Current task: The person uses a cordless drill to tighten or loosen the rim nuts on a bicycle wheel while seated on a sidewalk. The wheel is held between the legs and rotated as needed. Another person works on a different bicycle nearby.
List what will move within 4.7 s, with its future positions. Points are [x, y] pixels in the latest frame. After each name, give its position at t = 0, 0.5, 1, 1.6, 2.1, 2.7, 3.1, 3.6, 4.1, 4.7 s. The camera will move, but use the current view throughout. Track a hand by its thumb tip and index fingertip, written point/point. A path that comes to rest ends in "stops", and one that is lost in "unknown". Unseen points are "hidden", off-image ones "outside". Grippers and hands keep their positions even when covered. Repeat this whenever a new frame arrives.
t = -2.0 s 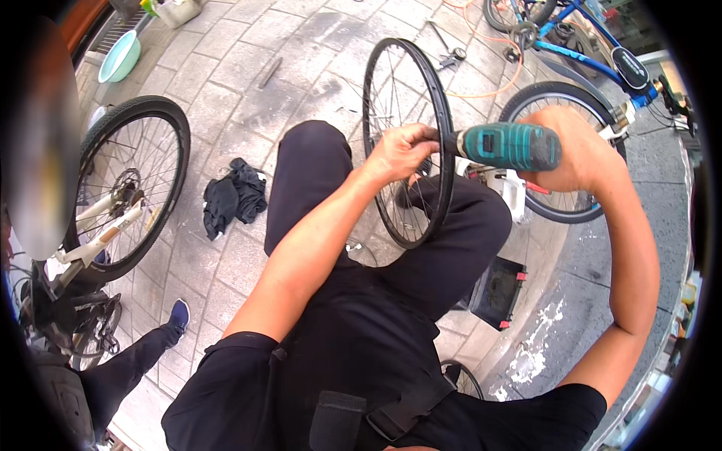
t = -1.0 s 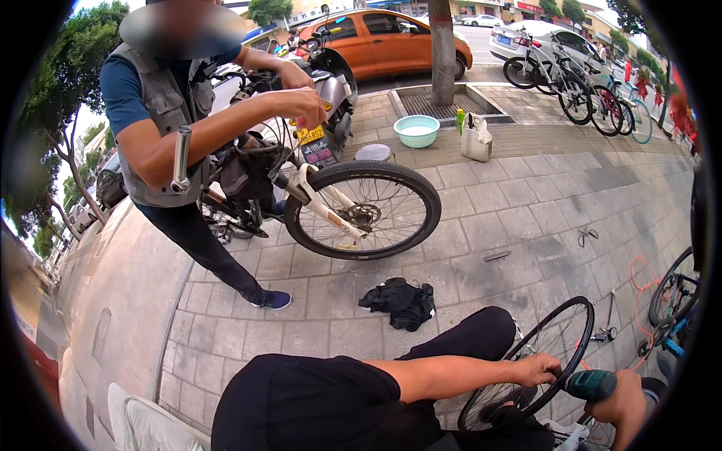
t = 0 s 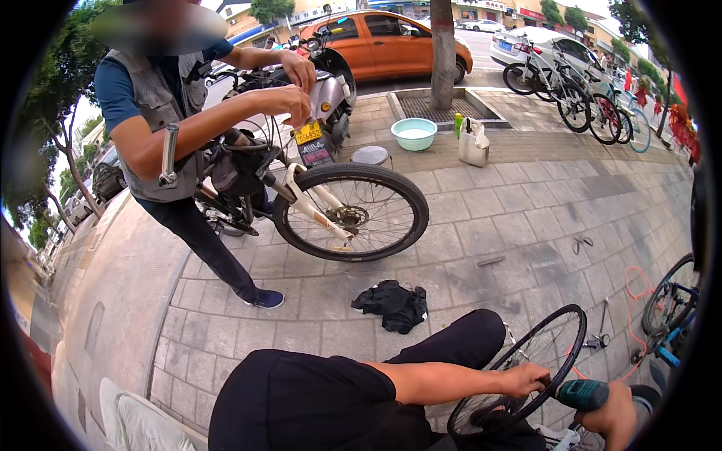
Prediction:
teal cordless drill: [582, 395] [583, 400] [582, 398] [585, 397] [583, 393] [576, 407] [562, 416] [559, 416] [571, 399] [571, 395]
black spoked bicycle wheel without tire: [521, 372] [522, 375] [521, 373] [528, 379] [524, 380] [523, 361] [523, 357] [523, 356] [524, 356] [520, 362]
left hand: [540, 389]/[541, 384] [540, 394]/[542, 388] [539, 391]/[541, 386] [534, 374]/[533, 372] [540, 373]/[533, 371] [525, 380]/[530, 376] [527, 374]/[530, 370] [528, 374]/[532, 369] stops
right hand: [585, 414]/[592, 409] [584, 419]/[592, 412] [583, 418]/[594, 410] [583, 420]/[592, 412] [574, 413]/[577, 402] [561, 421]/[565, 414] [544, 431]/[551, 423] [546, 430]/[551, 425] [559, 422]/[570, 413] [565, 417]/[577, 403]

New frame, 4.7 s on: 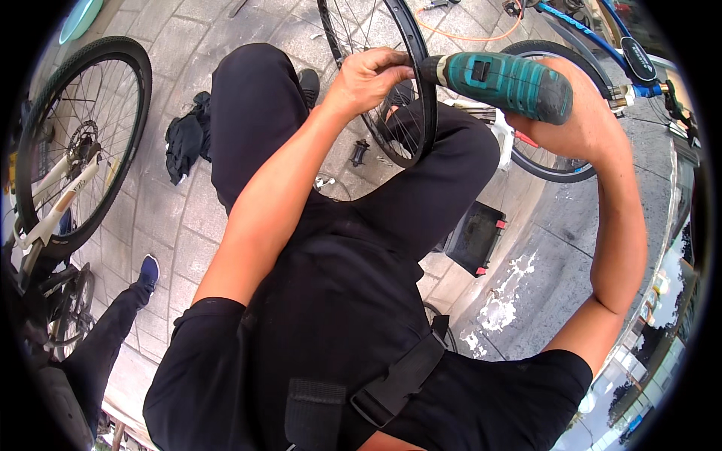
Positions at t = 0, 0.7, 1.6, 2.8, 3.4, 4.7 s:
teal cordless drill: [502, 83] [510, 94] [518, 99] [519, 97] [521, 93] [509, 73]
left hand: [409, 73]/[409, 65] [413, 78]/[416, 71] [421, 78]/[426, 71] [422, 81]/[424, 73] [418, 81]/[422, 76] [396, 75]/[404, 66]
right hand: [518, 118]/[522, 94] [522, 129]/[526, 109] [531, 130]/[531, 110] [532, 131]/[531, 114] [530, 130]/[533, 117] [501, 102]/[495, 79]

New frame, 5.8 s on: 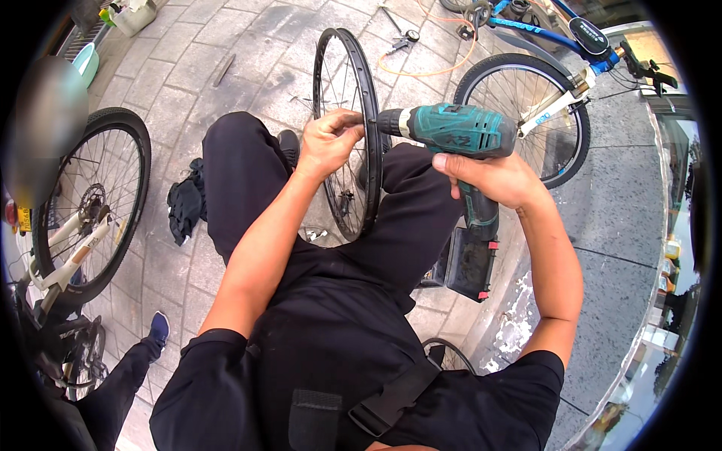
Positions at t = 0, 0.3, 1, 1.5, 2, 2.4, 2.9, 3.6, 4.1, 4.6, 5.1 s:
teal cordless drill: [460, 132] [444, 124] [432, 123] [434, 118] [414, 100] [405, 94] [404, 97] [407, 82] [430, 74] [444, 111] [435, 112]
black spoked bicycle wheel without tire: [346, 134] [346, 134] [348, 132] [347, 130] [340, 136] [334, 137] [340, 134] [329, 133] [333, 116] [334, 117] [339, 116]
left hand: [362, 128]/[362, 122] [364, 130]/[364, 122] [371, 136]/[373, 131] [372, 132]/[376, 127] [367, 128]/[370, 120] [363, 127]/[367, 119] [350, 122]/[350, 119] [347, 111]/[353, 108] [349, 114]/[351, 106] [354, 116]/[356, 107] [364, 115]/[366, 109]
right hand: [441, 163]/[439, 153] [470, 142]/[467, 121] [468, 109]/[462, 96] [471, 118]/[471, 104] [456, 112]/[451, 92] [448, 105]/[449, 84] [449, 106]/[452, 83] [440, 94]/[445, 85] [443, 98]/[442, 81] [447, 141]/[440, 124] [464, 120]/[459, 100]

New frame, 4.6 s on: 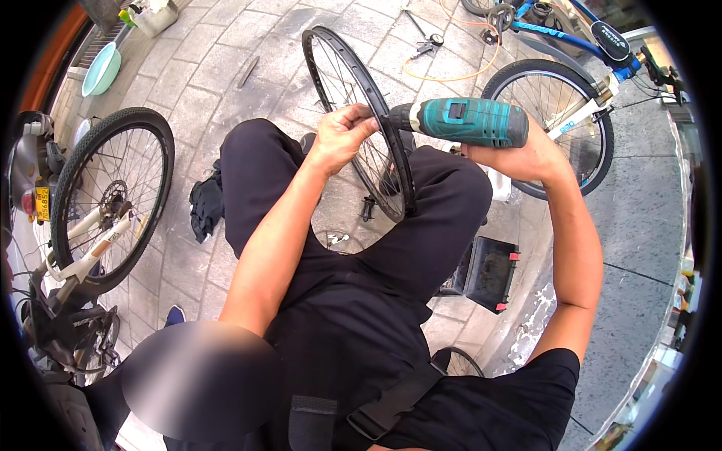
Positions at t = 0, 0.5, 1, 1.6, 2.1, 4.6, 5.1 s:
teal cordless drill: [468, 122] [458, 123] [441, 114] [426, 110] [421, 104] hidden hidden
black spoked bicycle wheel without tire: [358, 124] [363, 122] [360, 121] [362, 123] [359, 121] [327, 106] [331, 109]
right hand: [470, 153]/[464, 135] [488, 132]/[483, 111] [484, 119]/[482, 103] [470, 123]/[468, 111] [467, 117]/[463, 109] unknown

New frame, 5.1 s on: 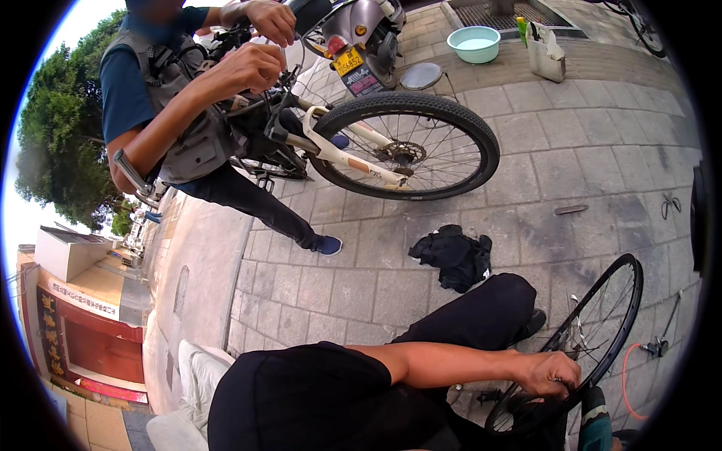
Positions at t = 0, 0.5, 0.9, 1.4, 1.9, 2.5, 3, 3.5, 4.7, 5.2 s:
teal cordless drill: hidden hidden hidden outside outside hidden [594, 447] [610, 425] [606, 436] [607, 443]
black spoked bicycle wheel without tire: [572, 347] [560, 365] [570, 370] [568, 372] [570, 369] [570, 368] [569, 362] [565, 355] [566, 362] [575, 370]
left hand: [561, 401]/[565, 394] [563, 408]/[568, 403] [568, 393]/[575, 392] [567, 394]/[573, 391] [572, 392]/[577, 390] [576, 396]/[579, 394] [577, 394]/[581, 390] [583, 383]/[585, 375] [583, 393]/[584, 384] [584, 370]/[586, 364]

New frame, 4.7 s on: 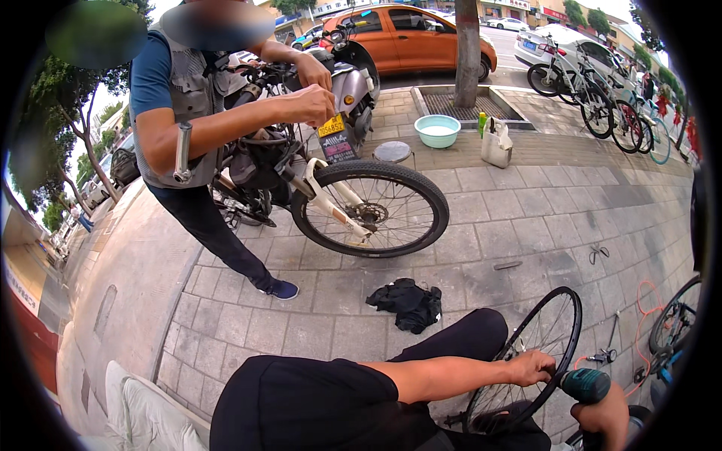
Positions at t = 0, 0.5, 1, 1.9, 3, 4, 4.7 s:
teal cordless drill: [584, 386] [588, 384] [588, 381] [558, 434] [566, 423] [563, 430] [555, 431]
left hand: [546, 380]/[545, 374] [542, 362]/[542, 357] [535, 375]/[536, 371] [528, 387]/[530, 384] stops
right hand: [580, 411]/[578, 392] [576, 398]/[576, 384] [572, 404]/[574, 406] [535, 443]/[539, 439] [540, 430]/[541, 433] [541, 437]/[544, 438] [539, 444]/[547, 435]

